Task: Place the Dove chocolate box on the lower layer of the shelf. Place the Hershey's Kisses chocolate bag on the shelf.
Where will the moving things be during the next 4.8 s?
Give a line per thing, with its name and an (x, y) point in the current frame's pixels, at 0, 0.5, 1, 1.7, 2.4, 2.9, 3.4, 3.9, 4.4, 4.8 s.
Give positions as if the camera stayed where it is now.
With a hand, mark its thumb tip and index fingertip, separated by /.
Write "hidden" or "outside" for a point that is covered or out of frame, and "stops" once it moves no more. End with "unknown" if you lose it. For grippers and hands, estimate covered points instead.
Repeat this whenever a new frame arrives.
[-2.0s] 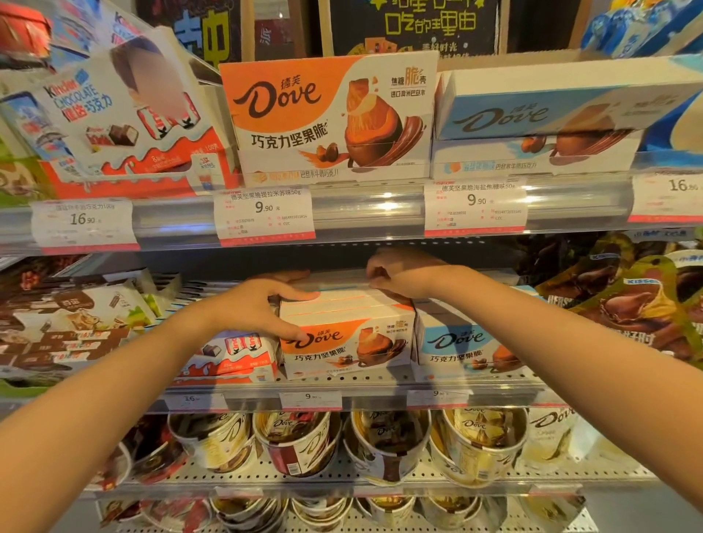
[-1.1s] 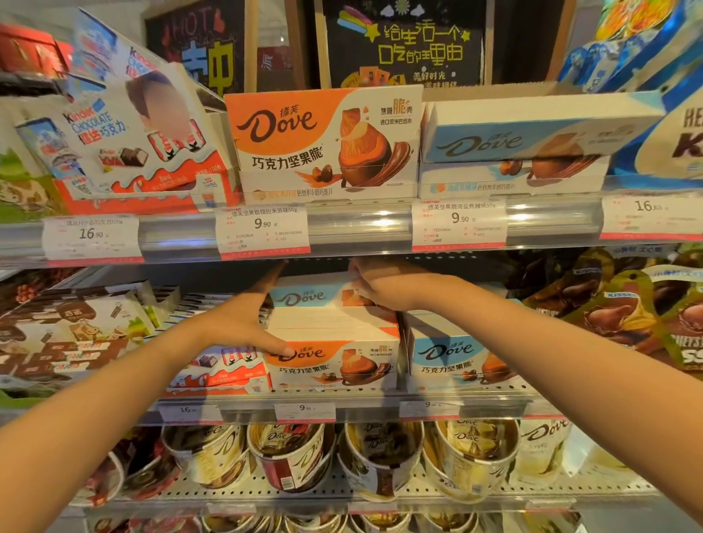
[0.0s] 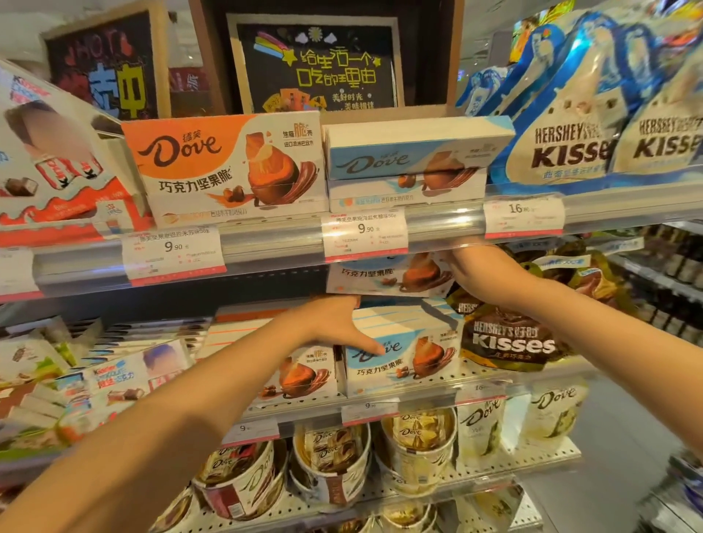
blue and white Dove chocolate box: (391, 267) (383, 294) (395, 316) (379, 307) (373, 303) hidden hidden hidden hidden hidden
blue Hershey's Kisses bag: (569, 126) (569, 126) (569, 126) (569, 126) (569, 126) (569, 126) (569, 126) (577, 120) (580, 118) (588, 118)
left hand: (381, 351)/(371, 328) (355, 337)/(353, 329) (362, 331)/(359, 310) (354, 352)/(370, 322) (356, 352)/(367, 310) (403, 320)/(411, 307) (596, 159)/(572, 157) (569, 106)/(546, 109) (565, 148)/(554, 121) (561, 151)/(559, 116)
right hand: (442, 254)/(432, 243) (426, 266)/(420, 265) (441, 306)/(435, 296) (414, 346)/(402, 290) (396, 347)/(393, 291) (421, 300)/(413, 294) (674, 125)/(657, 104) (680, 91)/(677, 90) (662, 118)/(664, 105) (661, 121)/(666, 103)

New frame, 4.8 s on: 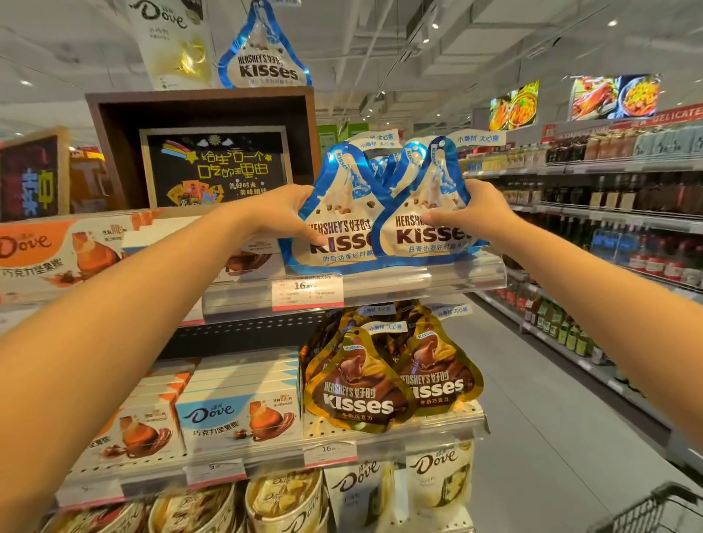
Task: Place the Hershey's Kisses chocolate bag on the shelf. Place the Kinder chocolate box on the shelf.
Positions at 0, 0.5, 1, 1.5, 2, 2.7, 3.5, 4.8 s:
blue Hershey's Kisses bag: (429, 214) (433, 192) stops
blue and white Dove chocolate box: (187, 236) (208, 236) (206, 238) (209, 239) (206, 245) (207, 245) (220, 248) (226, 246)
left hand: (333, 241)/(335, 213) (251, 247)/(245, 210) (197, 235)/(199, 214) (196, 231)/(200, 236) (184, 236)/(194, 235) (163, 223)/(190, 223) (74, 250)/(113, 234) (76, 243)/(104, 208)
right hand: (418, 216)/(443, 199) (360, 171)/(372, 128) (236, 245)/(243, 213) (227, 227)/(246, 228) (201, 239)/(231, 241) (194, 230)/(214, 232) (145, 247)/(172, 236) (159, 226)/(169, 204)

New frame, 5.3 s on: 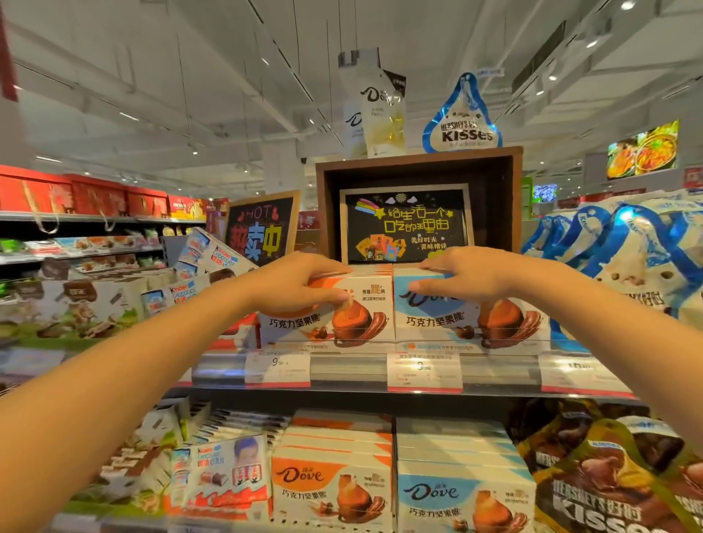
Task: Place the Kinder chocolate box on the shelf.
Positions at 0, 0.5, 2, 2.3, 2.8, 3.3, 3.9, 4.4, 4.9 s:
blue and white Dove chocolate box: (470, 310) (486, 300) stops
white and red Kinder chocolate box: (187, 295) (229, 301) (237, 294) (235, 295) (232, 293) (229, 293) (221, 296) (227, 308) (229, 316)
left hand: (350, 295)/(364, 269) (214, 295)/(222, 266) (167, 282)/(175, 272) (167, 287)/(177, 274) (167, 283)/(176, 274) (169, 282)/(178, 272) (139, 310)/(178, 289) (166, 318)/(178, 294) (170, 300)/(181, 288)
right hand: (405, 284)/(408, 273) (264, 266)/(267, 247) (208, 288)/(221, 275) (209, 291)/(222, 278) (208, 290)/(219, 279) (208, 291)/(214, 280) (224, 306)/(204, 284) (230, 317)/(218, 305) (232, 298)/(229, 284)

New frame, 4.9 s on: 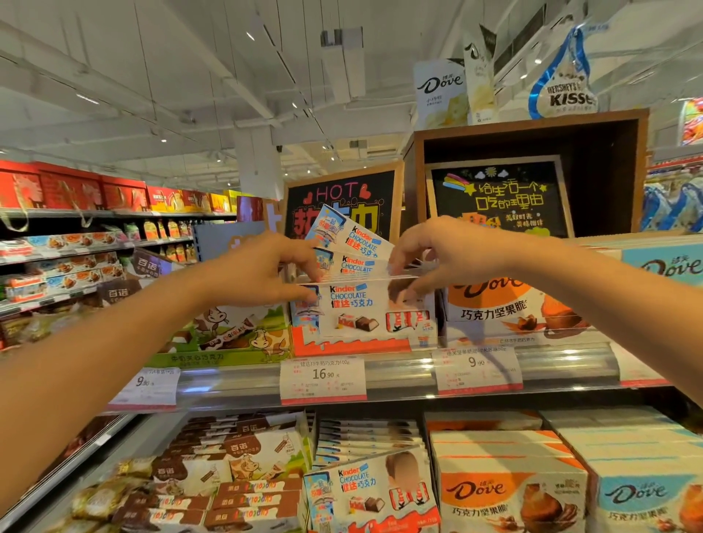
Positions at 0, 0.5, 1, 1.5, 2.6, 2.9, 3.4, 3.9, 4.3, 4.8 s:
white and red Kinder chocolate box: (357, 243) (357, 243) (357, 243) (339, 228) (349, 214) (355, 221) (352, 259) (352, 267) (352, 259) (349, 267)
left hand: (315, 295)/(323, 280) (319, 297)/(335, 244) (325, 289)/(322, 244) (319, 288)/(323, 244) (318, 267)/(327, 271) (325, 255)/(335, 256) (315, 246)/(317, 233) (313, 298)/(342, 268) (311, 294)/(337, 246) (322, 302)/(331, 284)
right hand: (399, 288)/(384, 272) (373, 293)/(350, 236) (344, 258)/(338, 249) (344, 249)/(326, 238) (362, 203)/(352, 195) (366, 211)/(356, 200) (352, 256)/(336, 248) (405, 242)/(387, 248) (407, 237)/(392, 241) (386, 253)/(397, 269)

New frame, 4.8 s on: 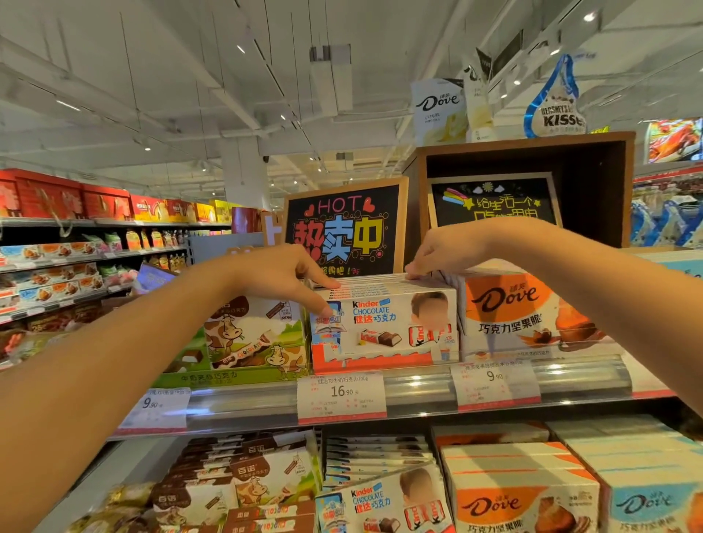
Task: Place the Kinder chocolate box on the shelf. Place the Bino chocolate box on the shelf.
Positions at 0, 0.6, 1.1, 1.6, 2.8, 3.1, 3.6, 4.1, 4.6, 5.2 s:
white and red Kinder chocolate box: (384, 325) (383, 327) (381, 328) (365, 334) (365, 334) (365, 334) (365, 334) (372, 329) (368, 335) (377, 334)
left hand: (340, 317)/(345, 298) (339, 310)/(346, 297) (235, 306)/(250, 276) (168, 280)/(181, 279) (184, 333)/(225, 286) (193, 326)/(225, 283) (194, 327)/(226, 286) (278, 321)/(305, 285) (291, 315)/(313, 272) (294, 331)/(310, 274)
right hand: (400, 267)/(409, 283) (345, 303)/(356, 286) (335, 312)/(346, 287) (213, 339)/(214, 280) (252, 323)/(269, 287) (245, 318)/(258, 291) (233, 319)/(261, 282) (326, 340)/(343, 279) (310, 349)/(339, 293) (323, 347)/(332, 313)

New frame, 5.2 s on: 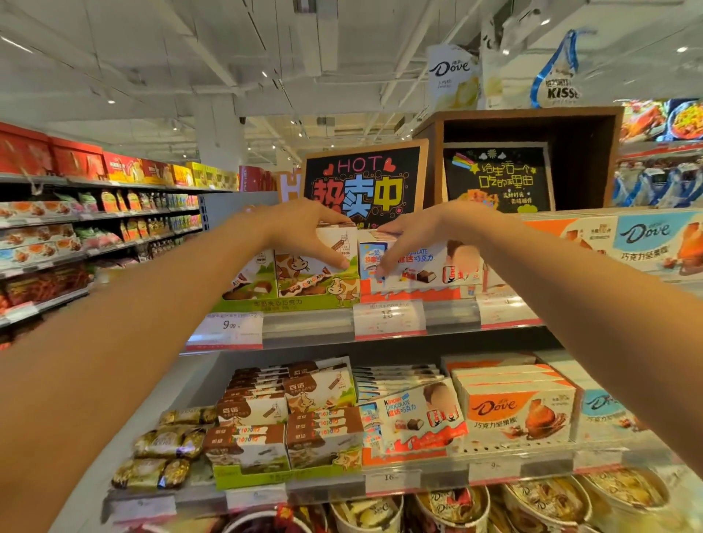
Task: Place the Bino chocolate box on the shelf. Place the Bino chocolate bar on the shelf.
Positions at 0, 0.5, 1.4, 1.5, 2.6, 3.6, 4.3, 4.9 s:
left hand: (350, 265)/(355, 221) (379, 257)/(375, 225) (364, 251)/(362, 219) (355, 266)/(352, 236) (255, 443)/(264, 409) (271, 437)/(276, 376) (268, 439)/(283, 401) (269, 453)/(279, 395)
right hand: (373, 279)/(371, 256) (444, 265)/(448, 224) (384, 234)/(393, 188) (374, 242)/(375, 209) (306, 434)/(306, 396) (292, 411)/(306, 368) (320, 431)/(313, 353) (311, 441)/(301, 380)

